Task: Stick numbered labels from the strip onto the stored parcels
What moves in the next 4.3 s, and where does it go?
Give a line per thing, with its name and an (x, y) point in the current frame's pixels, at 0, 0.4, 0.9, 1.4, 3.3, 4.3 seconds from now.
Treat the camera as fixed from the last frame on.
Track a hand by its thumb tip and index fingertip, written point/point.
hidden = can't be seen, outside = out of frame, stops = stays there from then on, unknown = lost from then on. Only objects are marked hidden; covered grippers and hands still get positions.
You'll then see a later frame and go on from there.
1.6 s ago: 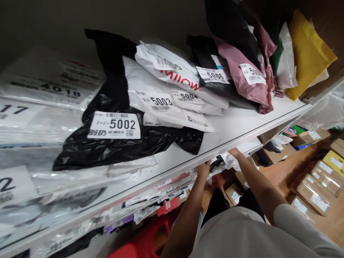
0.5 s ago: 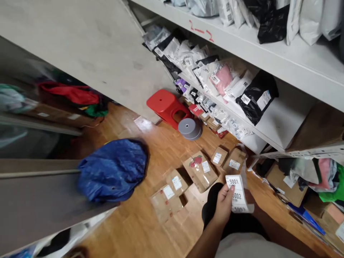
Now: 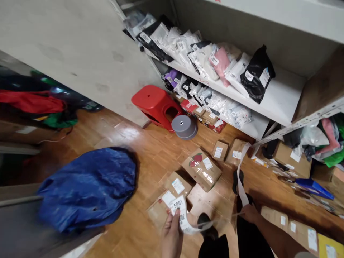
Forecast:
long white label backing strip: (189, 226) (211, 211) (225, 182) (222, 175) (223, 184) (218, 180)
number label 5001: (178, 204) (213, 195) (228, 171) (220, 172) hidden (232, 165)
number label 5002: (182, 217) (211, 204) (225, 176) (219, 177) (225, 181) hidden
number label 5003: (229, 198) (209, 213) (222, 182) (218, 183) (223, 187) (218, 176)
number label 5004: hidden hidden hidden hidden (222, 191) (219, 180)
left hand: (181, 207)/(183, 208) (213, 197)/(211, 202) (225, 175)/(225, 175) (218, 177)/(219, 177) (222, 182)/(222, 183) (217, 177)/(217, 178)
right hand: (238, 214)/(239, 212) (224, 186)/(223, 185) (228, 177)/(229, 176) (239, 173)/(241, 171) (231, 164)/(232, 161) (217, 168)/(217, 169)

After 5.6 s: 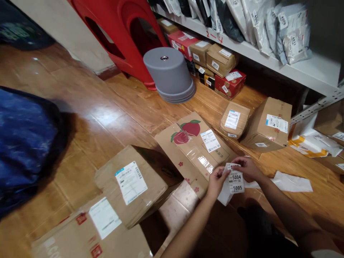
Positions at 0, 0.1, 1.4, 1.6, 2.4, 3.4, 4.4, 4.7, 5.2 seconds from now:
long white label backing strip: (234, 183) (235, 182) (208, 255) outside outside outside outside outside outside
number label 5004: (236, 178) (237, 177) outside outside outside hidden hidden hidden hidden
number label 5005: (237, 188) (238, 188) outside outside outside outside outside outside hidden
left hand: (231, 170)/(229, 170) (231, 169)/(229, 171) outside outside outside outside outside outside outside
right hand: (231, 167)/(231, 164) (232, 166)/(231, 163) (227, 183)/(234, 184) (225, 184)/(225, 181) outside unknown

